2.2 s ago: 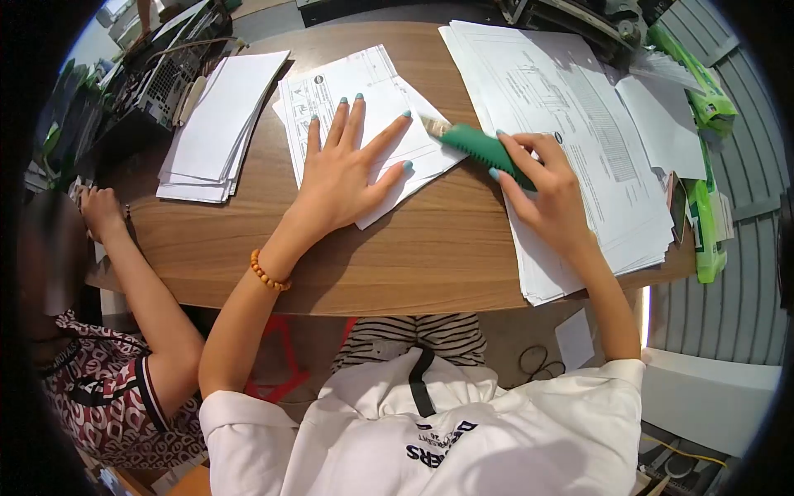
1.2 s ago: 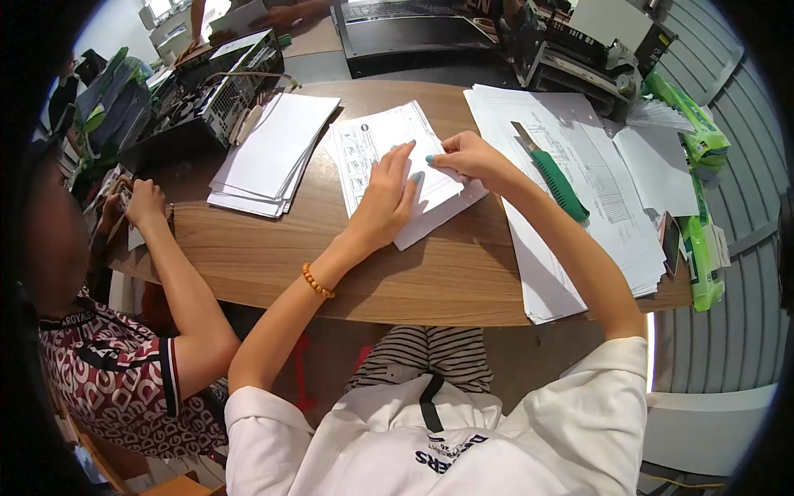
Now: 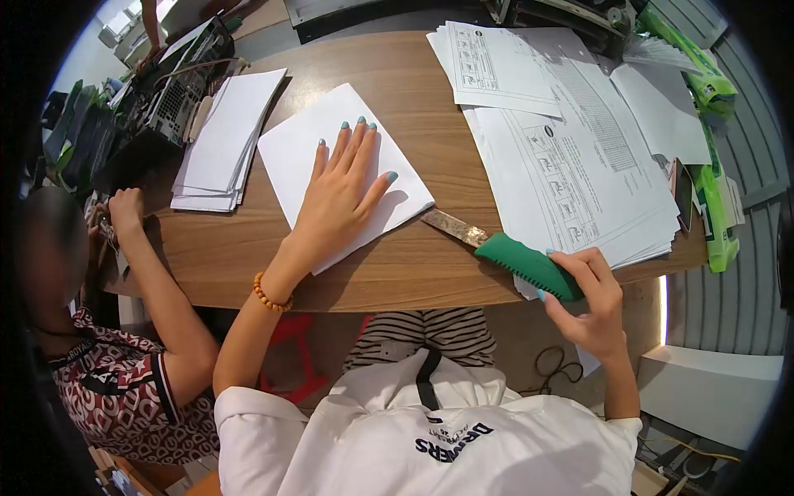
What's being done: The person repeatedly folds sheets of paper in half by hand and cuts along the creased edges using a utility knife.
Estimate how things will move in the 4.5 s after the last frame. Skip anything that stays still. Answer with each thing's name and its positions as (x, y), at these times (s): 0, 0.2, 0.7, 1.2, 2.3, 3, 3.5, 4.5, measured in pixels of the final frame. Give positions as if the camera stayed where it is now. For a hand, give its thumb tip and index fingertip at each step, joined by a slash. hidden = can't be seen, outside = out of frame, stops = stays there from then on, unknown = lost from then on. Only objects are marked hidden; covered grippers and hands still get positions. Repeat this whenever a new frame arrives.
green utility knife: (511, 255) (508, 250) (506, 249) (479, 242) (434, 172) (381, 74) (398, 94) (398, 94)
small printed paper sheets: (500, 71) (500, 71) (500, 71) (500, 71) (500, 71) (500, 71) (500, 71) (536, 109)
small folded blank paper: (345, 174) (344, 173) (343, 173) (339, 178) (332, 184) (321, 185) (315, 186) (308, 194)
right hand: (553, 294)/(557, 256) (551, 289)/(555, 250) (549, 288)/(553, 250) (512, 279)/(515, 238) (474, 198)/(466, 159) (402, 92)/(406, 68) (446, 121)/(444, 96) (524, 163)/(519, 117)

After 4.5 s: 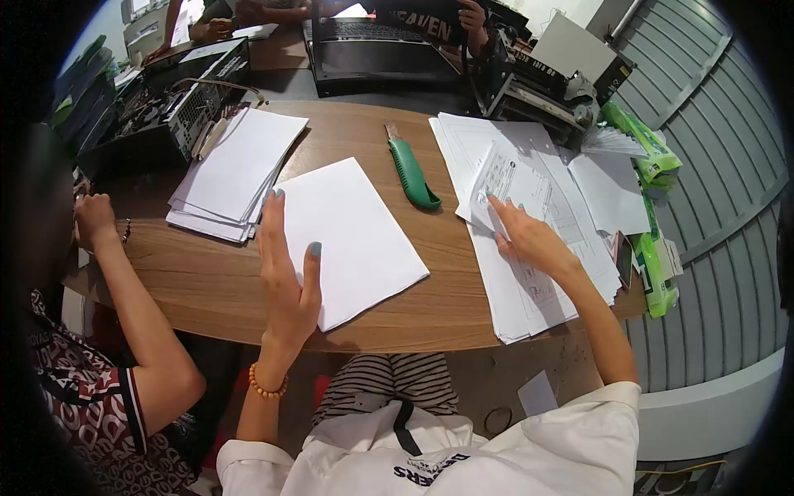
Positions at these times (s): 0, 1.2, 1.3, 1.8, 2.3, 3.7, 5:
small printed paper sheets: (511, 195) (349, 224) (348, 226) (348, 231) (345, 232) (349, 232) (362, 242)
small folded blank paper: (350, 239) (333, 311) (329, 311) (306, 289) (306, 289) (306, 289) (297, 266)
stacked blank paper pieces: (238, 169) (238, 169) (238, 169) (240, 163) (242, 160) (244, 164) (218, 173)
left hand: (315, 244)/(281, 198) (319, 260)/(306, 233) (318, 255)/(306, 235) (254, 194)/(227, 185) (227, 177)/(225, 180) (242, 183)/(233, 186) (275, 258)/(269, 241)
right hand: (501, 238)/(500, 201) (352, 320)/(337, 288) (354, 324)/(339, 287) (375, 291)/(352, 261) (377, 288)/(359, 260) (376, 290)/(360, 260) (383, 210)/(389, 213)

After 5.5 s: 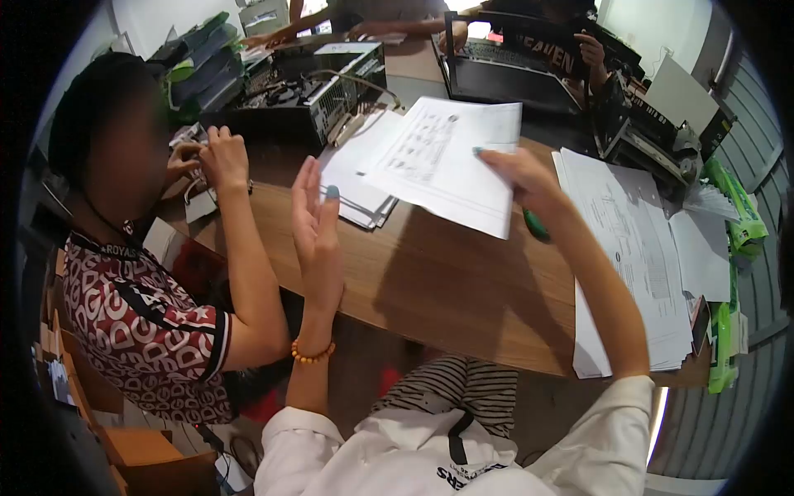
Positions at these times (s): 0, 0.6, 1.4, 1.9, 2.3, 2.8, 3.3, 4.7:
small printed paper sheets: (449, 161) (376, 156) stops
large sheet with printed diagram: (630, 260) (630, 260) (632, 302) (638, 280) (610, 275) (609, 264) (608, 262) (601, 265)
left hand: (339, 193)/(323, 162) (389, 197)/(369, 168) (593, 342)/(606, 310) (591, 269)/(590, 287) (594, 244)/(595, 215) (590, 294)/(602, 267) (588, 289)/(600, 264) (579, 299)/(597, 268)
right hand: (475, 153)/(471, 157) (510, 219)/(515, 199) (607, 425)/(606, 413) (654, 351)/(675, 320) (608, 317)/(623, 275) (607, 303)/(618, 268) (605, 299)/(614, 268) (624, 309)/(637, 276)

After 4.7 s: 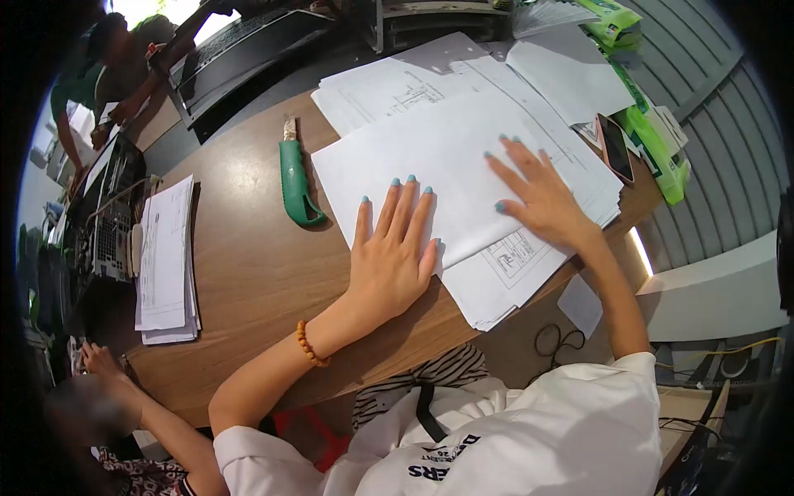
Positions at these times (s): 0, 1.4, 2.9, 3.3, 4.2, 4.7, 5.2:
green utility knife: (294, 177) (294, 177) (294, 177) (303, 154) (486, 293) (466, 297) (463, 309)
large sheet with printed diagram: (428, 186) (453, 181) (388, 340) (145, 339) (281, 223) (279, 228) (278, 233)
left hand: (428, 244)/(425, 193) (417, 289)/(456, 262) (339, 441)/(340, 439) unknown
right hand: (501, 205)/(493, 158) (522, 251)/(510, 219) (333, 185)/(318, 160) (306, 182)/(306, 165) (518, 321)/(511, 294) (500, 321)/(488, 298) (497, 334)/(485, 313)

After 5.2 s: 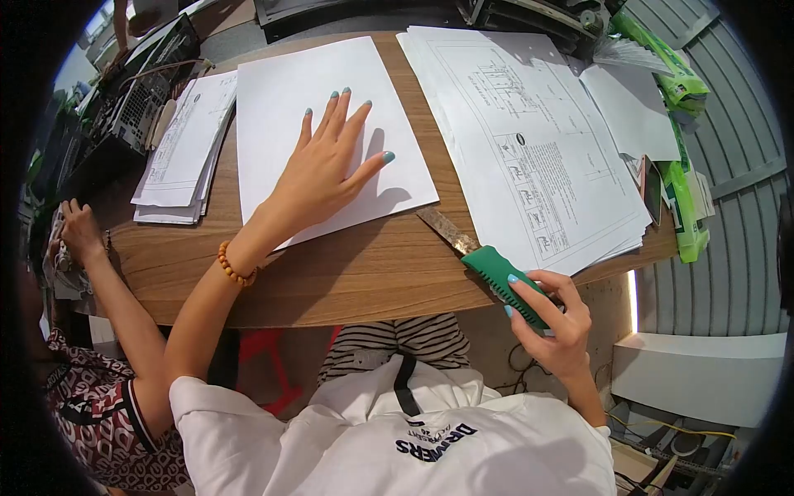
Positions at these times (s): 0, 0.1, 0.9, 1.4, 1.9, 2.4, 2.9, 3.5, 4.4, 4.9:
green utility knife: (495, 272) (494, 270) (483, 256) (478, 221) (450, 127) (408, 50) (441, 46) (449, 54) stops
large sheet with printed diagram: (330, 139) (331, 139) (328, 136) (326, 134) (323, 136) (317, 135) (315, 133) (318, 127) (353, 143) (345, 156)

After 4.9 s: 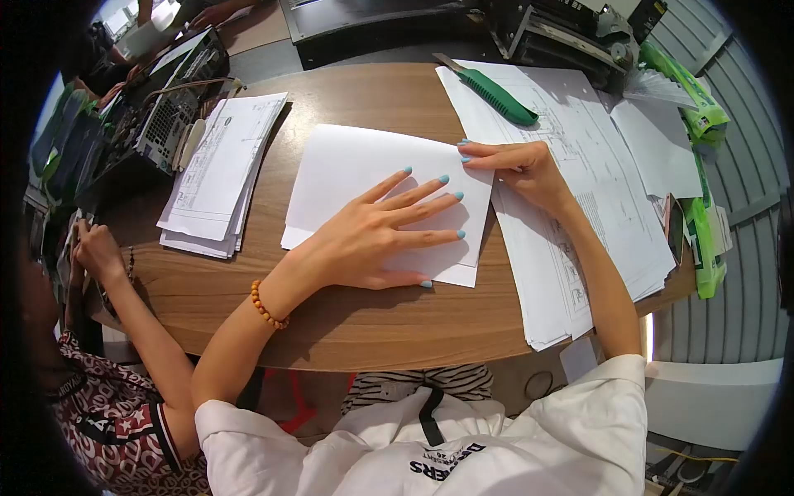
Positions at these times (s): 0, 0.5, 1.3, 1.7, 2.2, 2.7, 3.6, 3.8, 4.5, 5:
green utility knife: (490, 93) (490, 93) (490, 93) (490, 93) (490, 93) (490, 93) (479, 87) (490, 100) (480, 266) (476, 266)
large sheet with printed diagram: (391, 202) (391, 206) (388, 206) (383, 206) (380, 206) (384, 213) (365, 164) (357, 166) (346, 166) (346, 168)
left hand: (417, 284)/(461, 241) (413, 278)/(448, 255) (421, 275)/(450, 260) unknown
right hand: (492, 171)/(470, 159) (494, 188)/(467, 177) (483, 189)/(453, 169) (447, 170)/(425, 150) (376, 151)/(362, 137) (307, 148)/(298, 130) (483, 102)/(498, 82) (505, 124)/(508, 97) (501, 300)/(507, 261) (496, 296)/(503, 260)

